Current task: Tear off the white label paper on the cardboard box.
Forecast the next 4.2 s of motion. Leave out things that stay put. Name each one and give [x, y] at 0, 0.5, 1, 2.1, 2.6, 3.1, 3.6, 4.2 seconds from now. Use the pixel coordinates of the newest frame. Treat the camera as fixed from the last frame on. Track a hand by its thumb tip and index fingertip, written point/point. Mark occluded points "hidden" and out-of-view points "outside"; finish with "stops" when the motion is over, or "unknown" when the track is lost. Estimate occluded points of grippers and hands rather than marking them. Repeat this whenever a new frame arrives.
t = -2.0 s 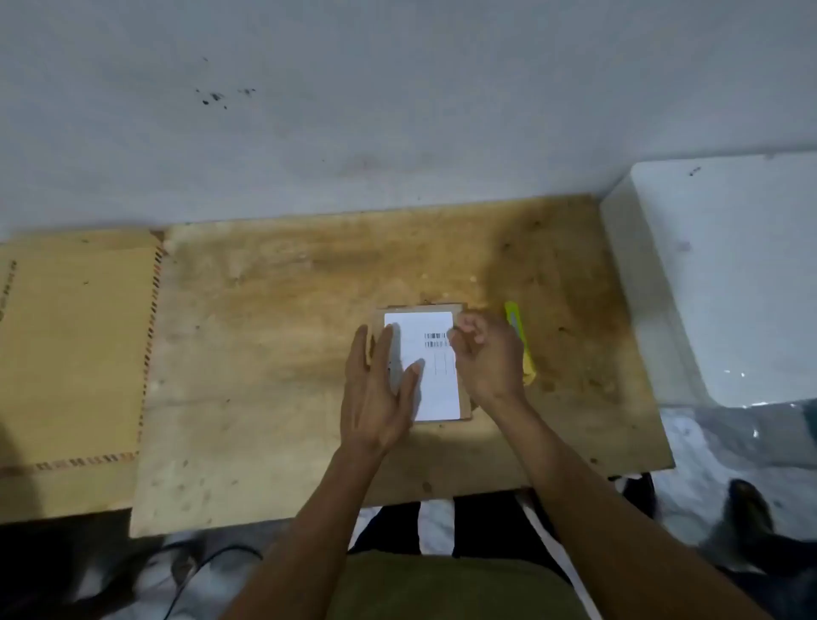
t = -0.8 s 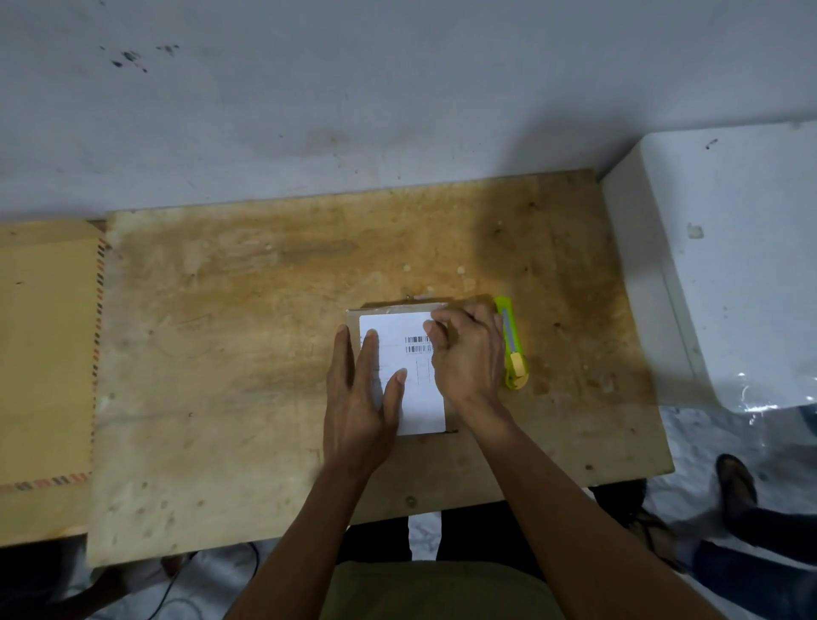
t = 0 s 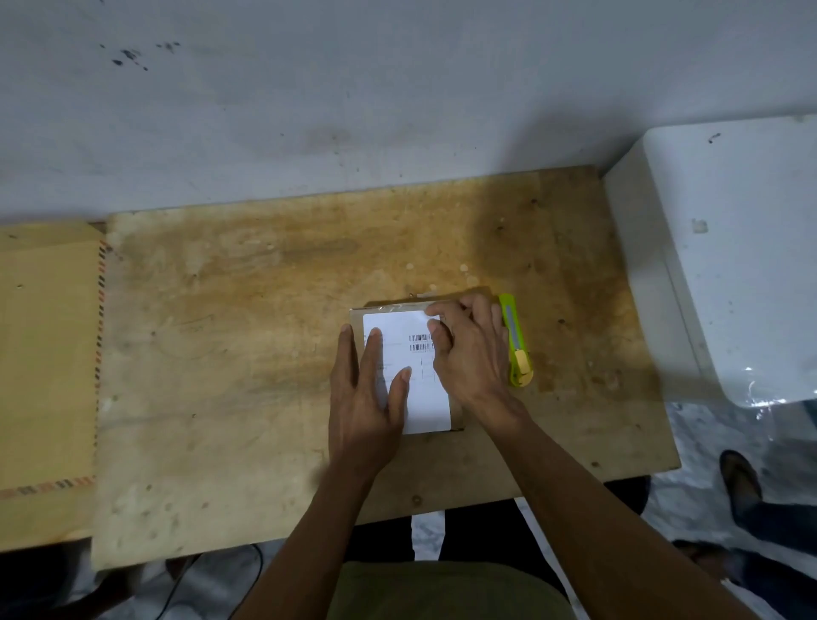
left hand: [401, 373]/[373, 335] [401, 374]/[372, 335] [400, 373]/[371, 335] [400, 373]/[370, 333] [401, 374]/[365, 338] [402, 376]/[349, 336] [411, 383]/[355, 338] [412, 391]/[358, 342]
right hand: [435, 323]/[432, 313] [424, 322]/[428, 313] [424, 319]/[429, 312] [426, 320]/[435, 321] [421, 321]/[426, 326] [438, 328]/[439, 325] [447, 320]/[452, 331] [425, 338]/[428, 326]

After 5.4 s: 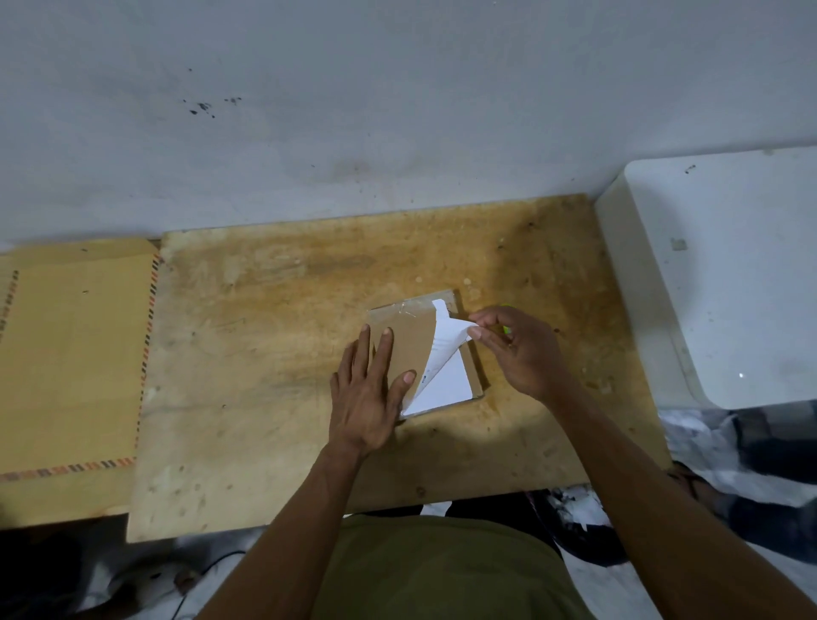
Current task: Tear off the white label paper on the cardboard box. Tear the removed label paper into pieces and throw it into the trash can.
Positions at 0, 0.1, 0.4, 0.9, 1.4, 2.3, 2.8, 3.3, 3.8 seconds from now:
white paper label: [442, 366] [441, 364] [444, 360] [456, 371] [469, 375] [474, 365] [503, 328] [477, 279] [464, 284]
small brown cardboard box: [423, 354] [423, 354] [423, 351] [424, 351] [426, 351] [426, 350] [424, 351] [429, 357] [435, 371]
left hand: [403, 373]/[384, 330] [404, 369]/[386, 325] [405, 365]/[389, 321] [406, 365]/[388, 321] [407, 366]/[389, 322] [409, 364]/[391, 322] [409, 366]/[390, 322] [413, 354]/[386, 315] [436, 314]/[431, 287]
right hand: [473, 328]/[477, 327] [478, 329]/[480, 329] [485, 341]/[490, 334] [501, 364]/[506, 356] [518, 378]/[521, 370] [523, 365]/[524, 368] [545, 322]/[547, 332] [537, 268]/[537, 270] [502, 276]/[507, 266]

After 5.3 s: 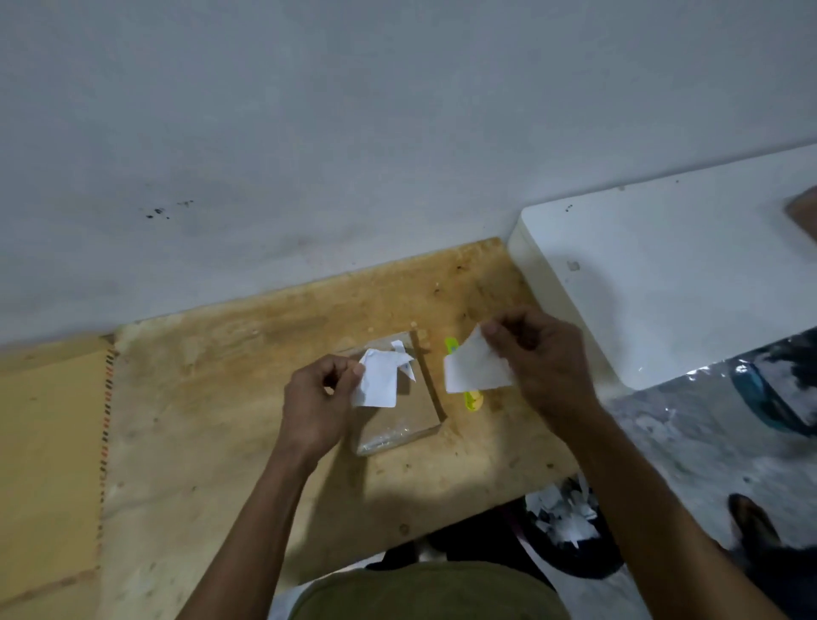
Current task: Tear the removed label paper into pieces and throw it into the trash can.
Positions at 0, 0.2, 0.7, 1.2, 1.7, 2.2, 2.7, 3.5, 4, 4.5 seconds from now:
white paper label: [379, 378] [432, 378] [576, 424] [795, 597] outside [726, 572] [737, 558] [692, 505] [688, 504] hidden
left hand: [357, 368]/[358, 387] [408, 362]/[414, 377] [560, 415]/[566, 420] outside/[769, 563] [799, 518]/[789, 517] [709, 533]/[722, 537] [732, 519]/[709, 543] [677, 479]/[676, 485] [672, 473]/[650, 479] [768, 499]/[725, 470]
right hand: [484, 328]/[483, 326] [450, 359]/[455, 358] [599, 398]/[607, 377] [805, 564]/[808, 573] outside outside [813, 593]/[799, 595] [746, 526]/[739, 528] [722, 509]/[710, 512] [802, 514]/[794, 512]

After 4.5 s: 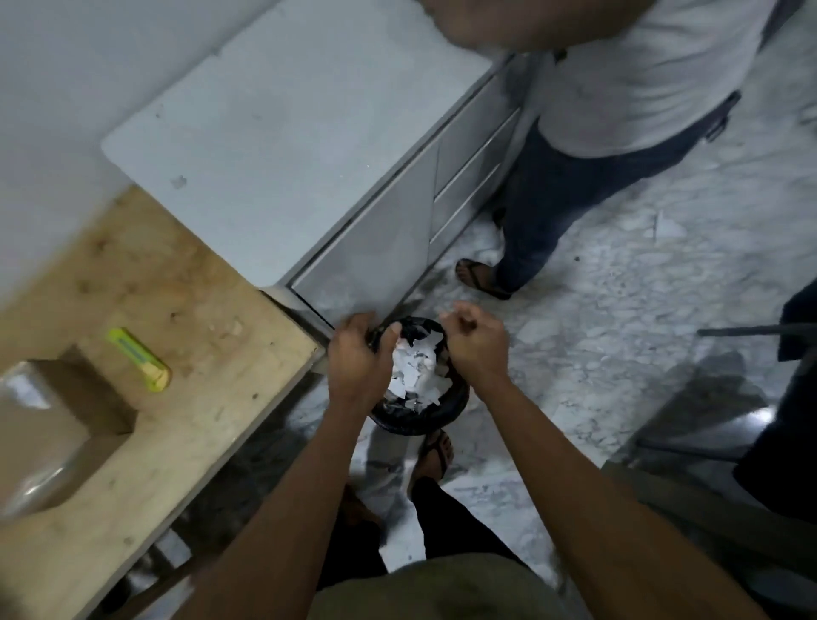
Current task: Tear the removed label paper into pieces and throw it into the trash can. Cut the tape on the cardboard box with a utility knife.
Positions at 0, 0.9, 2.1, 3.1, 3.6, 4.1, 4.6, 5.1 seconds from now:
small brown cardboard box: [51, 432] [51, 432] [69, 426] stops
green and yellow utility knife: [139, 358] [139, 358] [135, 355] [23, 363] [6, 364] outside outside outside
left hand: [397, 323]/[375, 313] [54, 599]/[33, 574] outside outside outside outside outside outside
right hand: [445, 314]/[448, 313] [104, 545]/[104, 514] [119, 371]/[120, 358] outside outside outside outside outside

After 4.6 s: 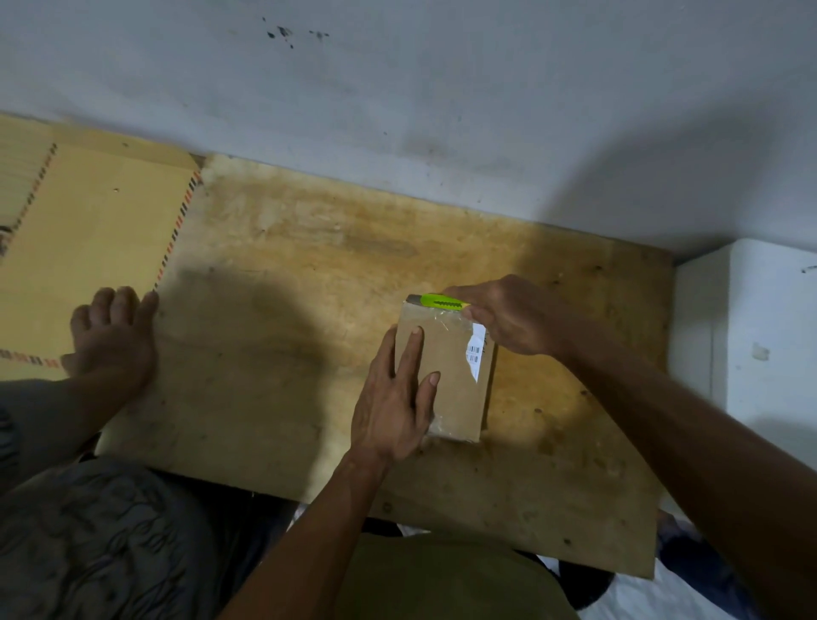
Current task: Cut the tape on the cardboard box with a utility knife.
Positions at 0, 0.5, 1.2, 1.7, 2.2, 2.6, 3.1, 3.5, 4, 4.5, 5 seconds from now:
small brown cardboard box: [439, 372] [439, 373] [445, 375] [447, 376] [450, 376] [452, 375] [454, 379] [448, 385] [445, 380] [454, 378] [458, 379]
green and yellow utility knife: [449, 303] [451, 306] [488, 315] [516, 324] [525, 326] [546, 328] [514, 410] [519, 420] [518, 341] [554, 393] [535, 379]
left hand: [432, 373]/[416, 326] [433, 372]/[415, 325] [433, 373]/[414, 326] [434, 375]/[415, 327] [433, 375]/[414, 327] [434, 376]/[416, 327] [447, 376]/[436, 292] [433, 364]/[419, 301] [421, 391]/[380, 343] [467, 380]/[446, 318] [468, 383]/[447, 317]
right hand: [464, 306]/[444, 293] [462, 312]/[447, 298] [517, 326]/[494, 313] [540, 326]/[516, 310] [546, 327]/[520, 301] [557, 336]/[538, 318] [504, 421]/[500, 410] [507, 411]/[510, 408] [517, 349]/[511, 345] [546, 395]/[552, 376] [532, 386]/[539, 347]

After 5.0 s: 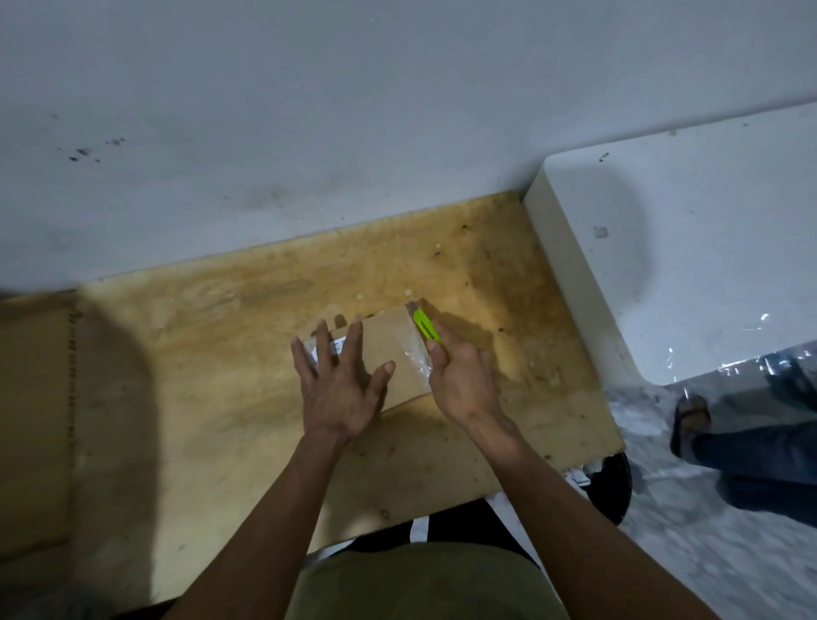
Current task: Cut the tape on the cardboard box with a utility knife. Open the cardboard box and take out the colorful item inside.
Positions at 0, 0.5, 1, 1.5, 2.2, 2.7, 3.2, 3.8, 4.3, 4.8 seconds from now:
green and yellow utility knife: [429, 330] [425, 333] [433, 364] [442, 384] [452, 402] [461, 421] [490, 374] [475, 328] stops
left hand: [389, 363]/[353, 321] [388, 363]/[352, 322] [389, 360]/[350, 322] [387, 362]/[351, 323] [390, 363]/[353, 321] [388, 364]/[353, 323] [388, 366]/[354, 323] [389, 366]/[352, 323] [391, 365]/[336, 320] [336, 370]/[302, 355]
right hand: [437, 338]/[429, 305] [435, 353]/[428, 322] [449, 383]/[438, 350] [453, 404]/[447, 366] [460, 421]/[458, 388] [469, 433]/[463, 403] [492, 379]/[480, 363] [478, 347]/[478, 339] [438, 342]/[431, 325] [429, 355]/[432, 333]

